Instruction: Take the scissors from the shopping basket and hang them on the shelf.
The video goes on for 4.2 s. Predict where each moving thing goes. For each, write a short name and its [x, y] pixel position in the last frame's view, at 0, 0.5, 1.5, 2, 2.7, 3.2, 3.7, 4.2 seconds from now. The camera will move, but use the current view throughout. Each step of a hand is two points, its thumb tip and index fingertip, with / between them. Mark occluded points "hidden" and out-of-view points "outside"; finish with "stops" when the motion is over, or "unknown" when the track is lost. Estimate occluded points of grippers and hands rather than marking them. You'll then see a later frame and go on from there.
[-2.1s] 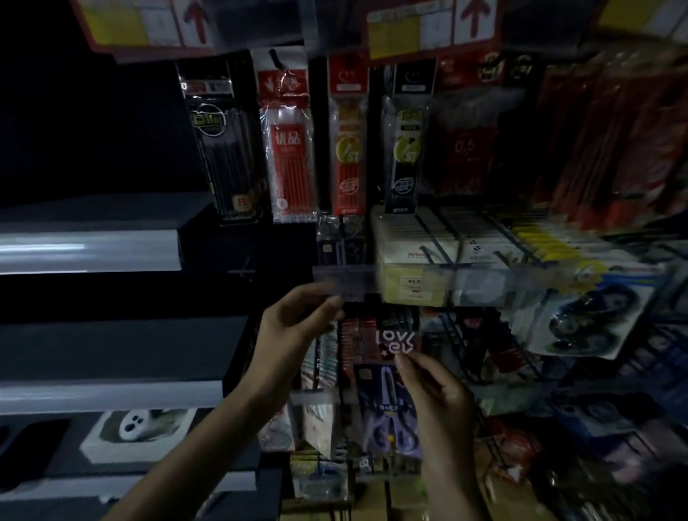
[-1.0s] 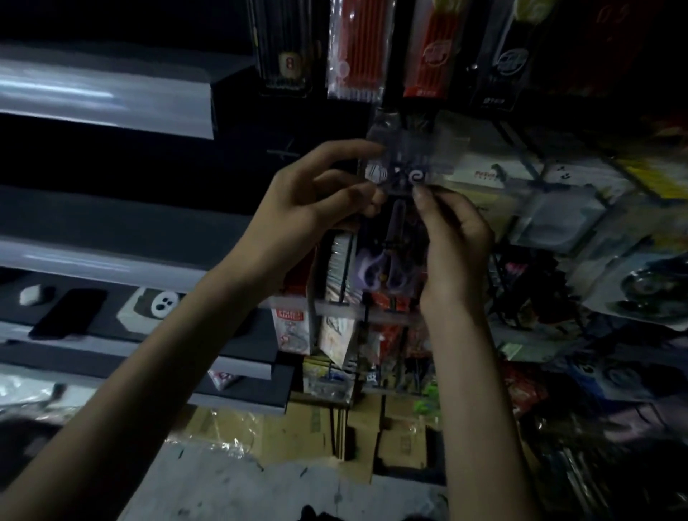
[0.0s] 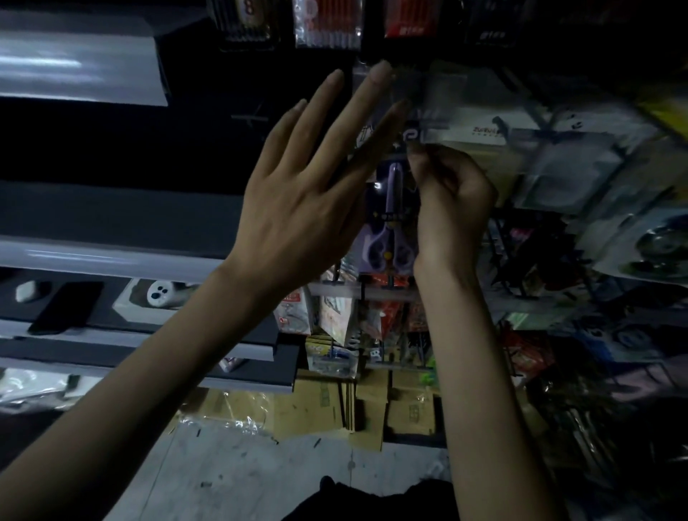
purple scissors pack: [391, 199] [378, 202] [385, 198] [382, 169] [380, 158] [383, 149] [380, 137] [380, 137]
clear plastic price tag holder: [411, 95] [388, 142] stops
left hand: [359, 170]/[385, 103] [354, 219]/[365, 169] [342, 237]/[344, 206] [348, 213]/[347, 198] [350, 221]/[347, 190] [350, 220]/[352, 189] [355, 221]/[346, 193] [305, 318]/[292, 280]
right hand: [418, 153]/[417, 155] [405, 164]/[405, 167] [388, 243]/[430, 217] [390, 214]/[418, 204] [380, 215]/[404, 188] [377, 211]/[394, 187] [371, 223]/[399, 193] [341, 296]/[351, 258]

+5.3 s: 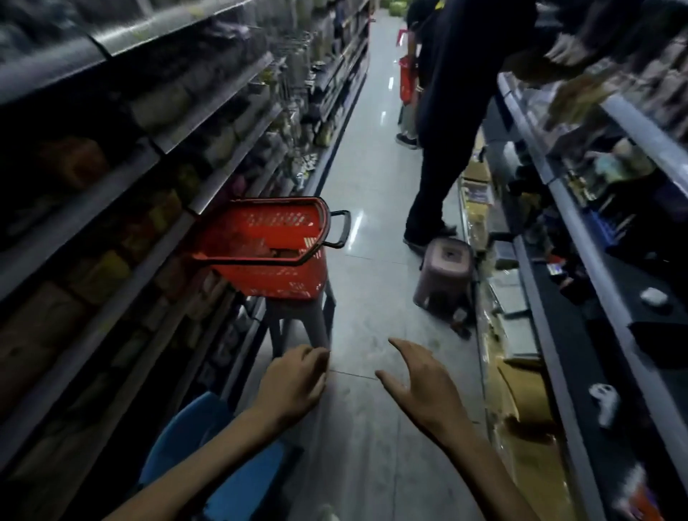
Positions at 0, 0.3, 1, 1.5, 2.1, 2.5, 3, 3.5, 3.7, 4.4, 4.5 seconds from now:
pink scissors pack: hidden hidden [284, 274] [284, 274] [281, 278] [268, 245] [251, 236] [248, 237] [246, 235] [233, 227] [240, 216]
pink scissors pack: hidden hidden hidden hidden hidden hidden hidden [287, 258] [288, 259] [259, 213] [258, 198]
left hand: [325, 376]/[325, 359] [293, 315]/[289, 299] [290, 257]/[285, 263] [254, 249]/[250, 252] [247, 247]/[246, 248] [243, 237]/[241, 242] [249, 236]/[249, 239] [245, 241]/[242, 242] [242, 240]/[240, 241] [233, 227]/[229, 225] [239, 215]/[236, 215]
right hand: [378, 371]/[390, 338] [345, 314]/[347, 293] [314, 237]/[311, 232] [297, 258]/[297, 256] [293, 279]/[288, 269] [283, 243]/[279, 243] [269, 226]/[267, 224] [290, 262]/[296, 255] [292, 267]/[300, 254] [277, 213]/[273, 209] [271, 191]/[270, 191]

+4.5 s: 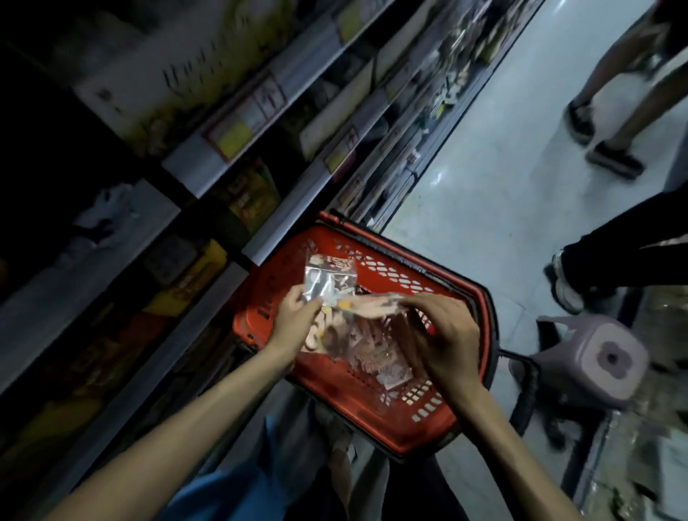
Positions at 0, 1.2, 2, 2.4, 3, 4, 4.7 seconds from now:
pink scissors pack: [328, 303] outside hidden hidden hidden hidden hidden
pink scissors pack: [374, 306] outside hidden hidden hidden hidden hidden
left hand: [325, 298]/[321, 296] outside unknown

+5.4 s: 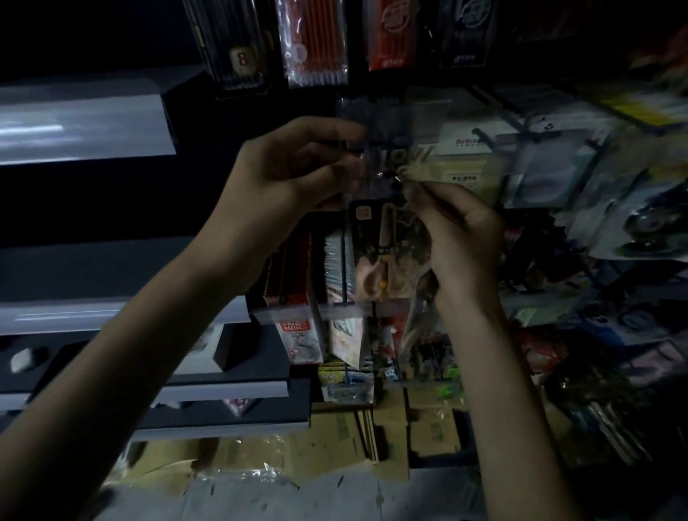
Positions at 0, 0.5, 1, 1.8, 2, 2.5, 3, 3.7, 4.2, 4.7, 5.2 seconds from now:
pink scissors pack: [387, 228] [379, 220] [381, 215] [379, 213] [376, 215] [378, 200] [373, 173] [370, 173] [368, 156] stops
pink scissors pack: [419, 314] [406, 300] [406, 299] [409, 292] [429, 319] [431, 331] [418, 294] [417, 290] [398, 317] [321, 346] [386, 346]
clear plastic price tag holder: [400, 125] [395, 125] [401, 119] [393, 160] stops
left hand: [347, 170]/[356, 140] [354, 198]/[356, 133] [357, 197]/[371, 133] [349, 244]/[350, 240] [348, 243]/[347, 241] [353, 246]/[352, 247] [346, 215]/[347, 206] [348, 235]/[348, 213] [380, 282]/[379, 265] [289, 381]/[301, 358] [324, 371]/[327, 329]
right hand: [412, 188]/[411, 185] [403, 171]/[403, 172] [400, 169]/[401, 180] [397, 170]/[400, 178] [394, 216]/[403, 218] [392, 235]/[403, 245] [388, 200]/[399, 205] [393, 199]/[398, 205] [399, 218]/[385, 236] [343, 273]/[332, 274] [386, 306]/[381, 300]

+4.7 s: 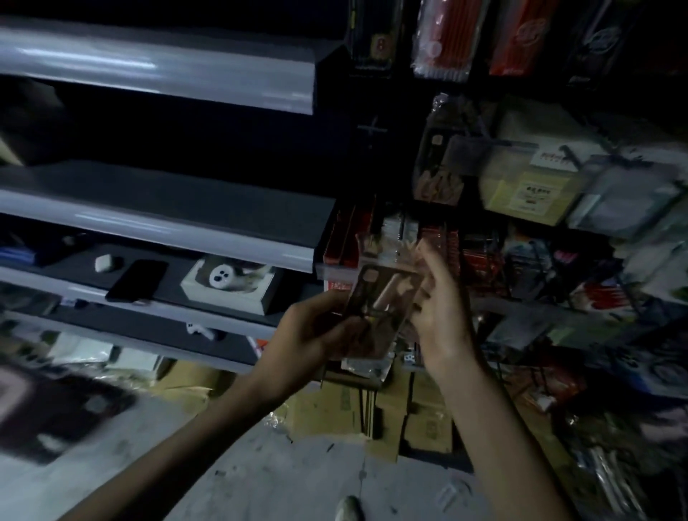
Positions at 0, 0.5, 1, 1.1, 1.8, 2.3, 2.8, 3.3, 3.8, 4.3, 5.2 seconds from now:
pink scissors pack: [384, 301] [442, 313] [469, 310] [468, 307] [484, 299] [482, 270] [480, 266] [472, 241] [466, 218] [459, 214] [460, 207]
clear plastic price tag holder: [482, 157] [482, 157] [482, 157] [482, 157] [482, 157] [485, 165] [509, 141] [502, 128] [502, 122] [490, 157] [490, 157]
left hand: [351, 322]/[364, 307] [382, 320]/[391, 289] [433, 288]/[436, 287] [432, 281]/[435, 284] [460, 241]/[461, 254] [454, 181]/[449, 170] [474, 164]/[479, 150] [452, 191]/[489, 139] [456, 200]/[471, 136] [419, 220]/[441, 189] [425, 244]/[423, 216]
right hand: [420, 244]/[404, 245] [450, 279]/[447, 274] [484, 280]/[479, 281] [499, 270]/[475, 269] [520, 246]/[512, 242] [510, 224]/[508, 221] [508, 216]/[504, 213] [500, 187]/[490, 195] [499, 166]/[491, 172] [490, 169]/[488, 171] [455, 256]/[490, 221]

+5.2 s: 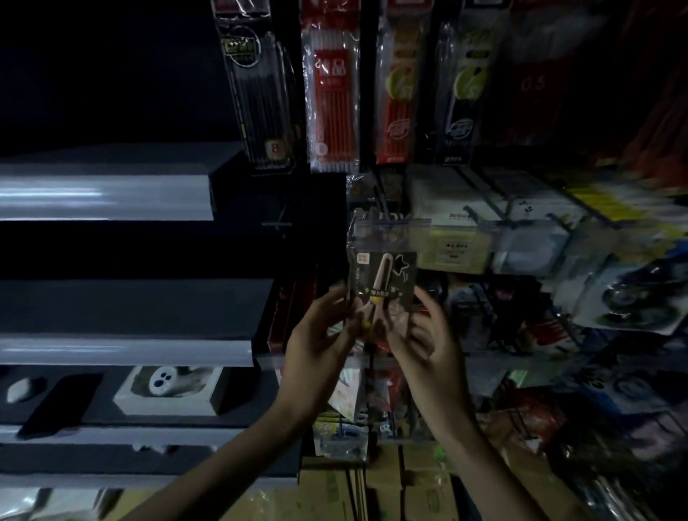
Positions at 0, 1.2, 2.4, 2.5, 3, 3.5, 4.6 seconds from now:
pink scissors pack: [383, 279] [379, 242] [371, 227] [371, 227] hidden hidden hidden
left hand: [357, 322]/[351, 292] [360, 292]/[365, 269] [337, 328]/[334, 298] [326, 346]/[328, 314] outside outside unknown
right hand: [389, 328]/[415, 287] [377, 278]/[398, 257] [364, 314]/[387, 281] [352, 335]/[368, 298] outside/[82, 498] outside unknown

